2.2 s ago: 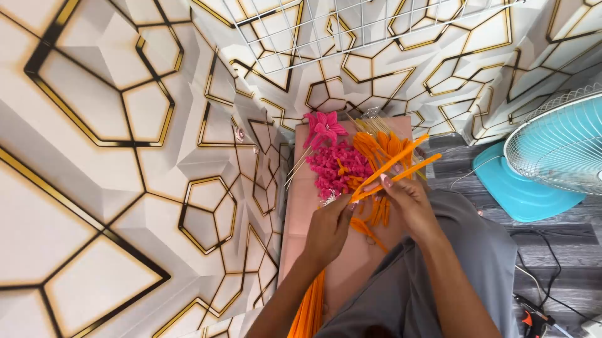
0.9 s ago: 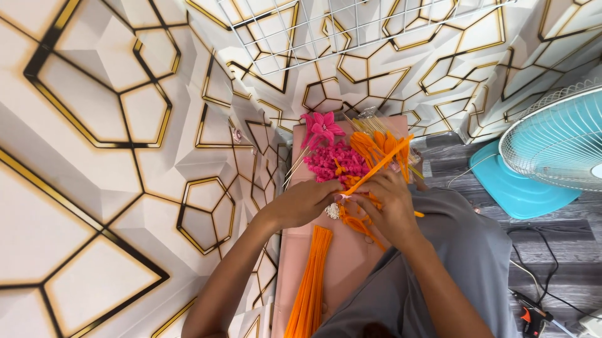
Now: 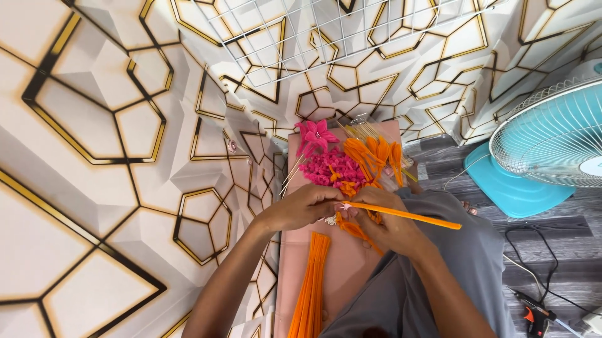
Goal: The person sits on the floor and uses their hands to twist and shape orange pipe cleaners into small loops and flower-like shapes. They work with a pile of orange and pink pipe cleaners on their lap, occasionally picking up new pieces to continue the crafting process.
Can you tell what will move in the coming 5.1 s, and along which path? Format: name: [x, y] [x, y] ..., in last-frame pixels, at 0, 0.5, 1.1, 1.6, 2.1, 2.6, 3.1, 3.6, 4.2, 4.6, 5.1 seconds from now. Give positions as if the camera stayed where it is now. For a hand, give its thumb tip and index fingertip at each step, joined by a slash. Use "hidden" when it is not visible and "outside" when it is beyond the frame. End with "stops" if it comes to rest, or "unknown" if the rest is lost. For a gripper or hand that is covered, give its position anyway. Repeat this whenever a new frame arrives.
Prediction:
orange pipe cleaner petal piece: [367, 207] [372, 197] [366, 199] [369, 202] [373, 179] [367, 190] [362, 196] [370, 189] [368, 193] [368, 191] [371, 182]
left hand: [340, 205]/[346, 213] [347, 204]/[358, 204] [342, 201]/[347, 209] [352, 199]/[350, 214] [358, 195]/[366, 200] [349, 198]/[355, 198] [351, 198]/[352, 213] [358, 208]/[365, 211] [357, 198]/[358, 209] [356, 202]/[356, 218] [357, 199]/[361, 200]
right hand: [350, 205]/[348, 215] [363, 192]/[368, 207] [357, 208]/[351, 190] [359, 202]/[361, 199] [368, 187]/[372, 201] [370, 187]/[365, 193] [366, 203]/[363, 204] [364, 189]/[373, 218] [375, 195]/[365, 182] [361, 199]/[363, 200] [367, 184]/[371, 200]

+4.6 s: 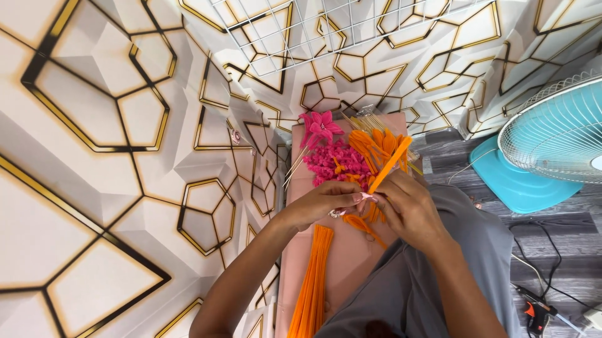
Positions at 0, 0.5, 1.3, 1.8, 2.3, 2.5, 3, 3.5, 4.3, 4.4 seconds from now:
orange pipe cleaner petal piece: [375, 185] [378, 176] [382, 183] [381, 187] [378, 189] [379, 192] [381, 189] [376, 189] [358, 184] [357, 184]
left hand: [363, 197]/[363, 212] [364, 193]/[368, 194] [375, 188]/[377, 203] [385, 194]/[384, 210] [379, 194]/[380, 198] [379, 194]/[382, 194] [369, 192]/[376, 191] [364, 193]/[364, 199] [356, 187]/[355, 187] [354, 185]/[354, 186]
right hand: [368, 194]/[369, 194] [374, 178]/[378, 195] [384, 188]/[385, 176] [388, 194]/[391, 183] [384, 195]/[387, 185] [389, 191]/[391, 185] [399, 184]/[399, 179] [394, 179]/[391, 175] [362, 202]/[356, 192] [362, 202]/[356, 192]

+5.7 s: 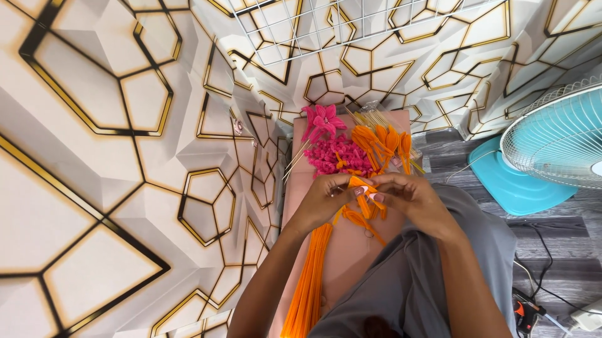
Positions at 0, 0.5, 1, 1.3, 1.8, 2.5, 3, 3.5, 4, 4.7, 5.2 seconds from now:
orange pipe cleaner petal piece: [362, 191] [365, 189] [365, 180] [365, 180] [375, 189] [379, 186] [373, 180] [366, 177] [361, 183] [360, 186] [365, 183]
left hand: [369, 191]/[372, 188] [366, 184]/[364, 183] [368, 171]/[370, 169] [366, 171]/[364, 169] [377, 181]/[376, 175] [381, 187]/[377, 181] [375, 170]/[371, 174] [365, 167]/[361, 166] [370, 181]/[367, 178] [370, 176]/[366, 172] [373, 168]/[378, 173]
right hand: [373, 198]/[367, 182] [370, 203]/[370, 196] [367, 199]/[363, 195] [368, 197]/[370, 196] [372, 194]/[370, 192] [373, 193]/[373, 195] [382, 189]/[368, 195] [369, 185]/[354, 195] [361, 187]/[363, 210] [370, 181]/[355, 200] [357, 185]/[342, 203]

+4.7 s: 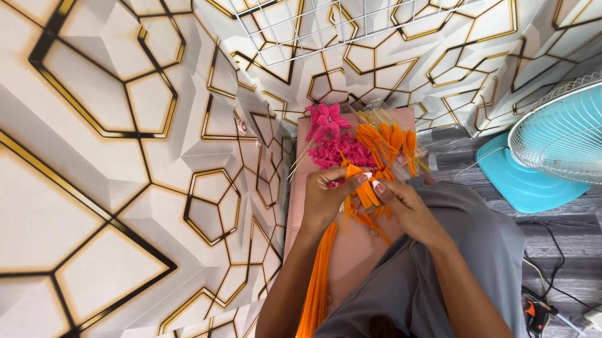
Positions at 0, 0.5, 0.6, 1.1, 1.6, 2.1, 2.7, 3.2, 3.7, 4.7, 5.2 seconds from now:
left hand: [373, 175]/[369, 171] [375, 166]/[381, 171] [372, 166]/[377, 173] [354, 171]/[346, 156] [371, 179]/[369, 163] [361, 171]/[358, 164] [372, 177]/[370, 168] [373, 178]/[370, 165] [357, 180]/[348, 151] [367, 189]/[364, 191] [371, 188]/[367, 192]
right hand: [373, 180]/[358, 199] [360, 183]/[345, 202] [372, 186]/[356, 203] [364, 194]/[363, 216] [376, 188]/[360, 197] [377, 189]/[368, 202] [372, 195]/[368, 204] [369, 202]/[357, 206] [370, 203]/[360, 207] [378, 190]/[374, 179] [373, 188]/[369, 187]

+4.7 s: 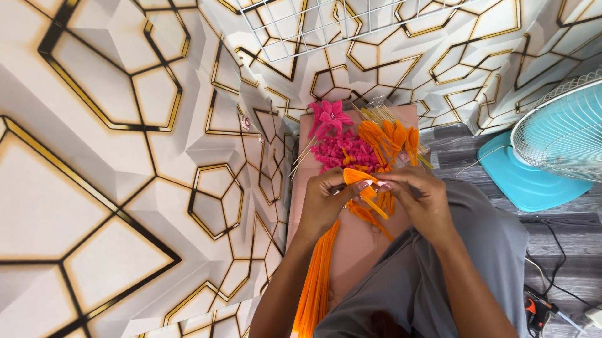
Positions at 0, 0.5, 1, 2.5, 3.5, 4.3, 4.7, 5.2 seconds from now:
orange pipe cleaner petal piece: [363, 181] [367, 182] [367, 181] [357, 179] [354, 175] [355, 196] [358, 200] [366, 197]
left hand: [370, 184]/[367, 186] [374, 183]/[370, 187] [373, 182]/[372, 184] [358, 168]/[357, 163] [352, 166]/[350, 163] [353, 201]/[361, 196] [356, 200]/[352, 204] [355, 203]/[352, 206]
right hand: [381, 186]/[377, 174] [376, 183]/[372, 183] [370, 190]/[361, 199] [365, 195]/[371, 191] [365, 188]/[369, 187] [367, 199]/[367, 199] [366, 203]/[367, 199] [373, 197]/[369, 191]

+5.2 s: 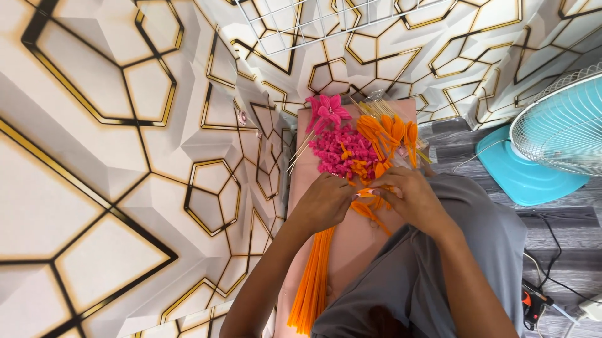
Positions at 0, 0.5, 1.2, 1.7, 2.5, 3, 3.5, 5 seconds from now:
orange pipe cleaner petal piece: [364, 192] [364, 172] [377, 196] [375, 209] [385, 189] [396, 204] [396, 196] [398, 200]
left hand: [353, 198]/[351, 201] [355, 178]/[357, 174] [372, 202]/[374, 208] [364, 221]/[363, 223] [375, 196]/[379, 192] [390, 210]/[395, 226] [392, 202]/[398, 216] [400, 210]/[400, 222]
right hand: [372, 192]/[367, 186] [373, 177]/[375, 176] [379, 203]/[379, 208] [376, 209]/[374, 208] [386, 190]/[390, 195] [395, 210]/[395, 203] [394, 198]/[398, 199] [397, 210]/[385, 198]

